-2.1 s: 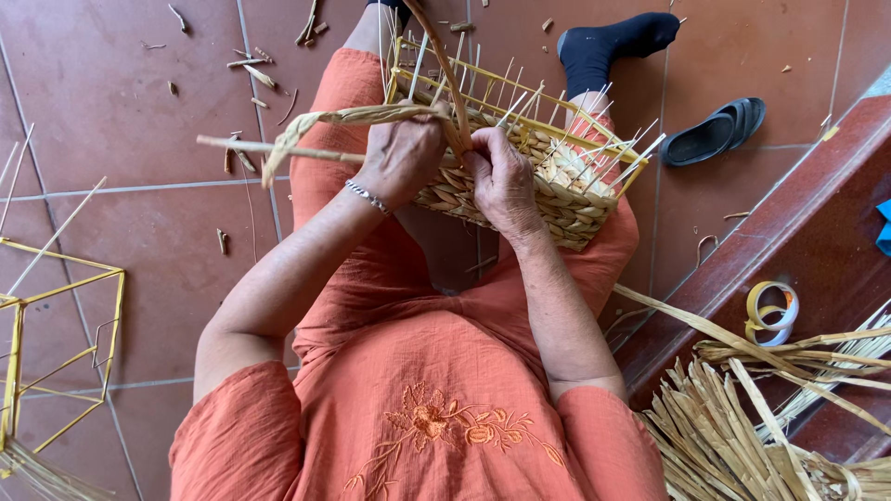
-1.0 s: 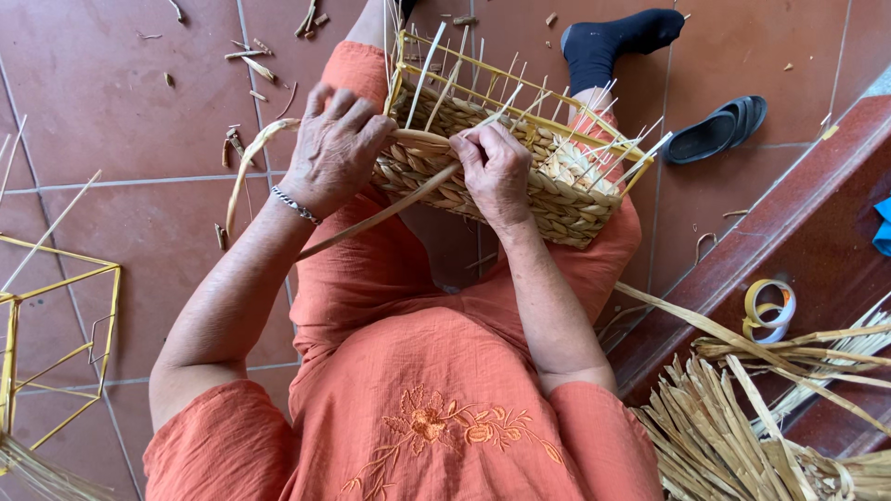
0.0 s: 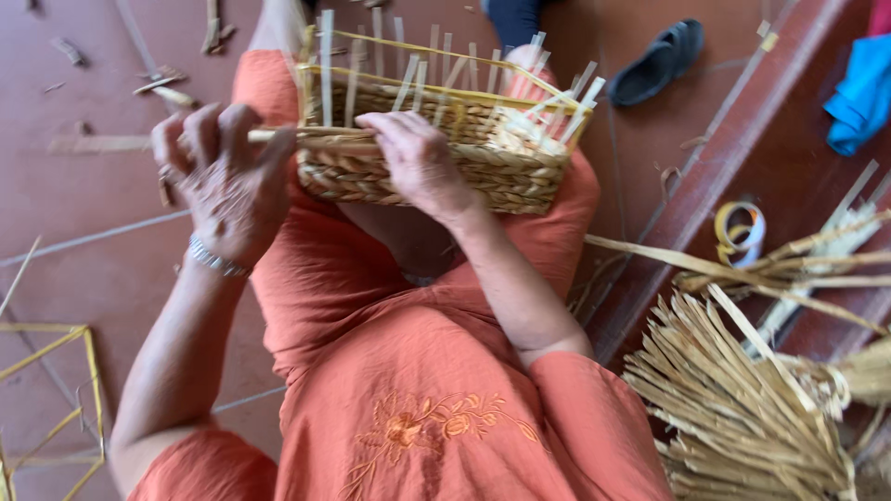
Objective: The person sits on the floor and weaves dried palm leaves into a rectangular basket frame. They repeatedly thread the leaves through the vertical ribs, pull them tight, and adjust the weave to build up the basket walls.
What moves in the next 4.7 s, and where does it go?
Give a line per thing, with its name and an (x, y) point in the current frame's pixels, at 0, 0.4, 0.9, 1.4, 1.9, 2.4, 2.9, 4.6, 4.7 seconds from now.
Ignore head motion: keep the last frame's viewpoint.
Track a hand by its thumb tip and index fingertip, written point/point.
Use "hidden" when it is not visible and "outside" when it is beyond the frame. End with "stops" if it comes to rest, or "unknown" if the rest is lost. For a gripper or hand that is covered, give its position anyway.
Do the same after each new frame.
rectangular woven basket with yellow frame: (439, 139) (464, 123) (473, 123) (472, 120) (471, 124) (379, 136) stops
pale dried leaf strand with thin tail: (265, 136) (213, 119) (232, 137) (300, 168) (289, 168) (298, 183) stops
stiff tan dried leaf strand: (237, 136) (300, 54) (298, 52) (263, 112) (276, 124) (281, 144) stops
long dried leaf strand: hidden hidden hidden hidden hidden hidden hidden (248, 191) (219, 243)
flat tapered dried leaf strand: (710, 269) (710, 269) (710, 269) (710, 269) (710, 269) (740, 272) (716, 256) stops
left hand: (275, 165)/(285, 150) (342, 104)/(343, 87) (345, 111)/(353, 111) (305, 110)/(292, 107) (294, 107)/(286, 106) unknown
right hand: (375, 138)/(362, 121) (383, 112)/(378, 104) (389, 101)/(389, 94) (371, 111)/(375, 110) (371, 104)/(374, 95) (630, 239)/(633, 236) (731, 342)/(743, 342) (539, 235)/(541, 227) (504, 211)/(505, 200)

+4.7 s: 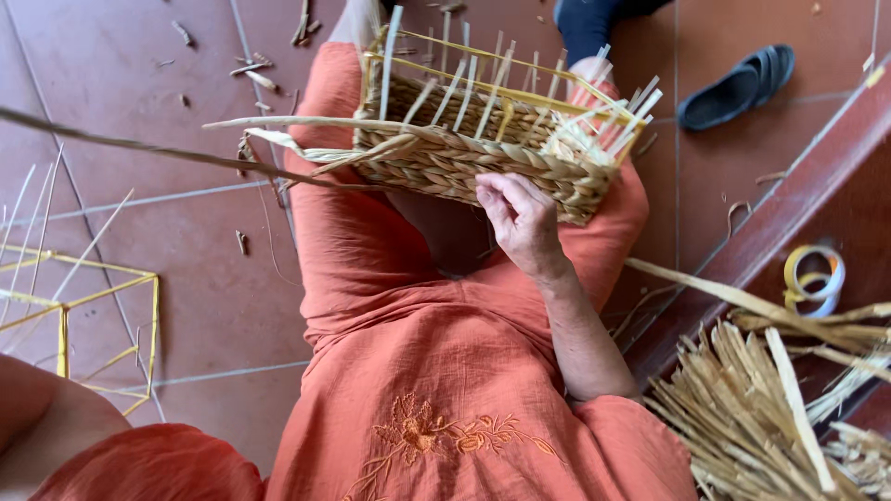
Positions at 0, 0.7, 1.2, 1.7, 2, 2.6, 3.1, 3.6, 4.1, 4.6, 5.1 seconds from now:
rectangular woven basket with yellow frame: (494, 139) (449, 80) (447, 85) (436, 87) (433, 87) (440, 85) (430, 89) (430, 84) (405, 84) (374, 74) (396, 82)
pale dried leaf strand with thin tail: (309, 153) (231, 95) (218, 94) (184, 170) (80, 101) (217, 42) (169, 60) (194, 125) (119, 111) outside (132, 84)
stiff tan dried leaf strand: (306, 121) (264, 95) (254, 97) (258, 96) (290, 87) (246, 104) (328, 124) (283, 81) (254, 77) (200, 45) outside
long dried leaf strand: (167, 150) (96, 96) (81, 84) (63, 105) (46, 118) (105, 145) (145, 167) (138, 118) (71, 85) outside (153, 33)
left hand: (91, 79)/(75, 64) (335, 78)/(327, 64) (321, 98)/(313, 72) (269, 119)/(267, 113) (209, 51)/(186, 32) (322, 49)/(319, 50) (296, 89)/(294, 45) (237, 88)/(214, 86) (217, 126)/(206, 93) (138, 33)/(110, 13) (306, 75)/(308, 77)
right hand: (482, 191)/(483, 178) (345, 79)/(348, 70) (358, 64)/(363, 46) (333, 70)/(321, 58) (326, 85)/(324, 71) (346, 68)/(347, 60) (334, 76)/(328, 69) (335, 58)/(343, 63) (322, 60)/(312, 42) (287, 81)/(283, 65) (318, 57)/(330, 29)

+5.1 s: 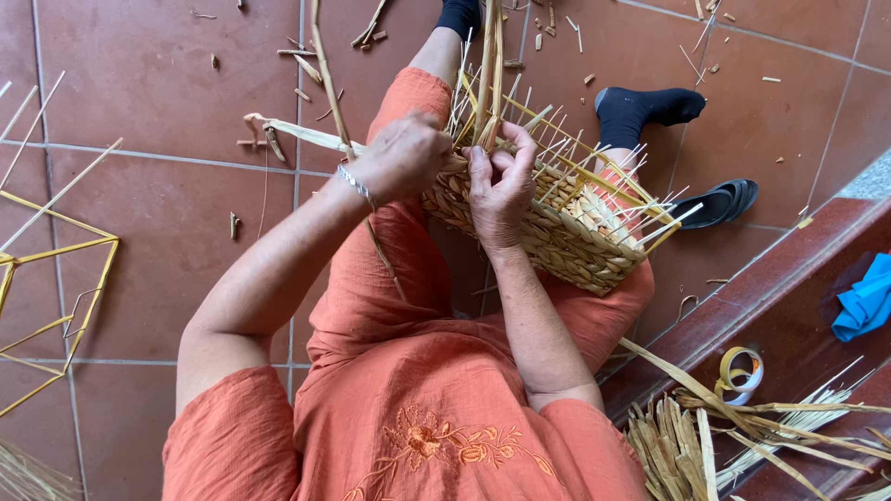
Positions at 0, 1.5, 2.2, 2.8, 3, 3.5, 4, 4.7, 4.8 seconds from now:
pale dried leaf strand with thin tail: (320, 138) (328, 118) (380, 141) (380, 141) (380, 141) (376, 111) (300, 99) (389, 135) (397, 123)
stiff tan dried leaf strand: (484, 70) (530, 124) (393, 114) (394, 121) (400, 116) hidden hidden hidden hidden
long dried leaf strand: (327, 77) (576, 137) (509, 142) (256, 76) (244, 59) (279, 15) (440, 158) (348, 256) (347, 259)
left hand: (444, 150)/(443, 150) (441, 108)/(449, 102) (349, 67)/(360, 74) (144, 57)/(227, 64) (313, 67)/(309, 75) (436, 129)/(418, 125) (440, 143)/(403, 130) (454, 178)/(447, 168) (465, 174)/(459, 156)
right hand: (478, 150)/(499, 131) (671, 144)/(646, 134) (623, 197)/(627, 189) (504, 194)/(499, 181) (484, 152)/(481, 144) (461, 135)/(477, 131) (489, 167)/(486, 161) (502, 170)/(507, 176) (500, 173)/(507, 182)

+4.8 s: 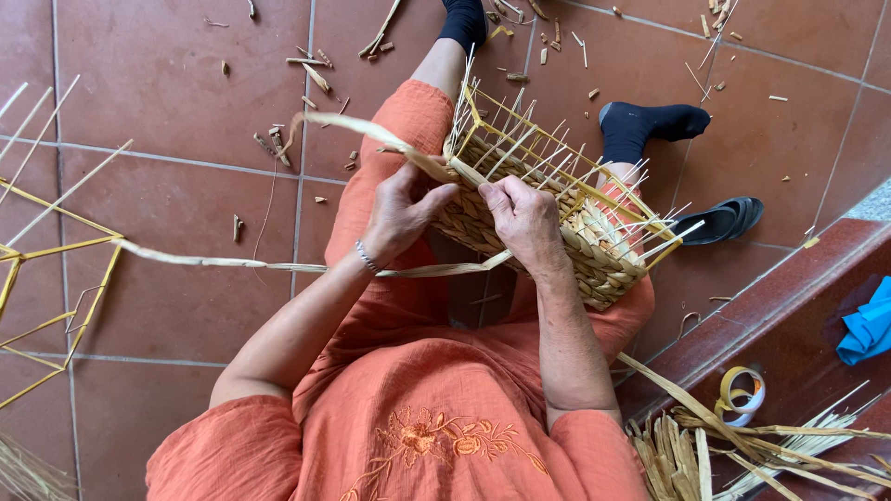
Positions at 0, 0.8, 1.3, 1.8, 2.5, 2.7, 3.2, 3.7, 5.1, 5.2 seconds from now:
pale dried leaf strand with thin tail: (362, 128) (384, 82) (399, 48) (399, 96) (407, 95) (402, 102) (512, 193) (518, 259) (525, 263) (527, 261)
stiff tan dried leaf strand: hidden (464, 182) (484, 237) (479, 238) (472, 235) (464, 241) (461, 243) (463, 253) (514, 195) (511, 195)
long dried leaf strand: (320, 269) (374, 273) (394, 282) (391, 281) (387, 281) (386, 277) (392, 283) (390, 288) (478, 310) (477, 310)
left hand: (448, 184)/(443, 165) (448, 145)/(430, 121) (457, 150)/(456, 144) (454, 140)/(466, 153) (454, 140)/(460, 131) (464, 155)/(469, 133) (463, 168)/(476, 147) (474, 171)/(464, 174) (481, 182)/(482, 174) (473, 189)/(475, 179)
right hand: (484, 184)/(492, 193) (467, 199)/(474, 210) (478, 164)/(476, 149) (479, 153)/(470, 138) (476, 157)/(476, 150) (479, 193)/(491, 182) (494, 266)/(519, 267) (571, 313)/(581, 327) (540, 193)/(543, 192) (527, 198)/(535, 190)

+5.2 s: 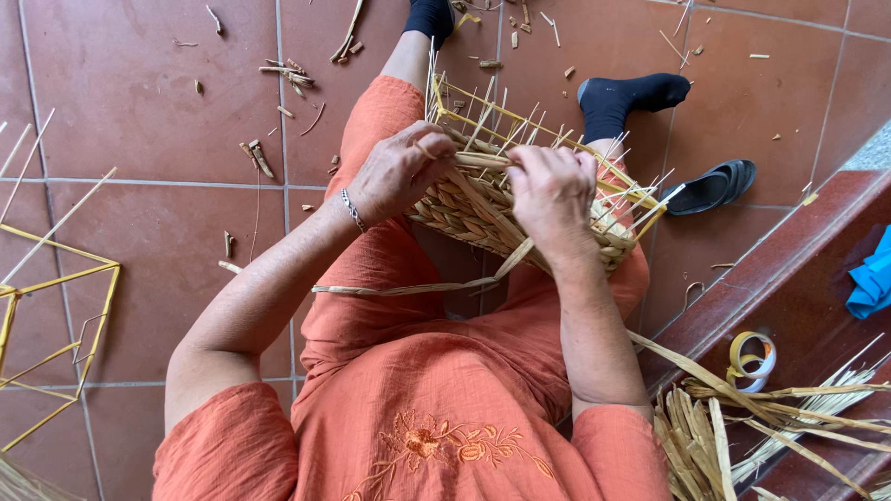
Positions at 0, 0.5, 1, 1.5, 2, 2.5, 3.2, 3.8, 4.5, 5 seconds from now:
rectangular woven basket with yellow frame: (529, 188) (536, 188) (524, 190) (519, 196) (532, 213) (537, 216) (539, 197) stops
pale dried leaf strand with thin tail: (494, 216) (498, 228) (502, 238) (525, 260) (534, 278) (538, 284) (491, 227) (490, 219) (579, 260) (595, 255)
long dried leaf strand: (466, 284) (458, 292) (510, 323) (602, 257) (560, 237) (571, 250) (590, 227) (580, 227) (568, 240) (579, 234)
left hand: (448, 163)/(449, 153) (433, 171)/(437, 164) (453, 135)/(451, 128) (450, 140)/(451, 130) (448, 160)/(446, 157) (462, 172)/(464, 170) (457, 208)/(463, 177) (444, 188)/(463, 179) (466, 170)/(476, 163) (465, 206)/(487, 184)
right hand: (504, 165)/(511, 157) (461, 163)/(486, 165) (521, 214)/(524, 224) (639, 270)/(659, 284) outside outside/(608, 483) (508, 188)/(511, 178) (480, 178)/(508, 177) (493, 238)/(508, 217) (497, 229)/(506, 211)

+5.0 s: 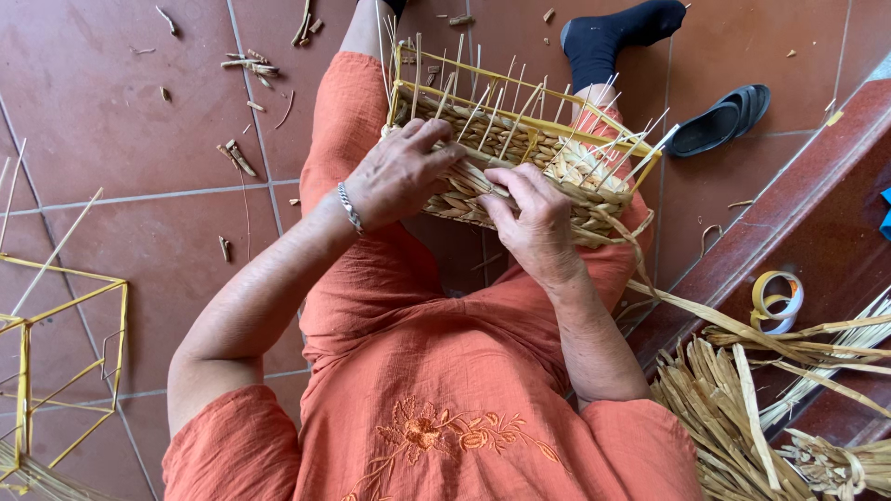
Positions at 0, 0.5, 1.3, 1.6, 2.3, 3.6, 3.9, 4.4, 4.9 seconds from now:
pale dried leaf strand with thin tail: (592, 209) (552, 139) (584, 241) (598, 245) (546, 216) (580, 240) (587, 258) stops
long dried leaf strand: (571, 188) (570, 181) (572, 185) (581, 190) (566, 209) (557, 128) (591, 90) (574, 181) (594, 201)
left hand: (445, 175)/(464, 146) (440, 131)/(434, 117) (457, 158)/(458, 139) (432, 171)/(439, 159) (439, 121)/(452, 96) (470, 153)/(466, 141) (464, 147)/(457, 134) (472, 181)/(484, 159) (453, 184)/(460, 176)
right hand: (481, 195)/(487, 174) (471, 132)/(488, 100) (475, 155)/(483, 130) (480, 150)/(494, 142) (583, 224)/(592, 225) (489, 208)/(495, 195) (491, 127)/(499, 107) (479, 180)/(486, 172) (484, 161)/(513, 167)

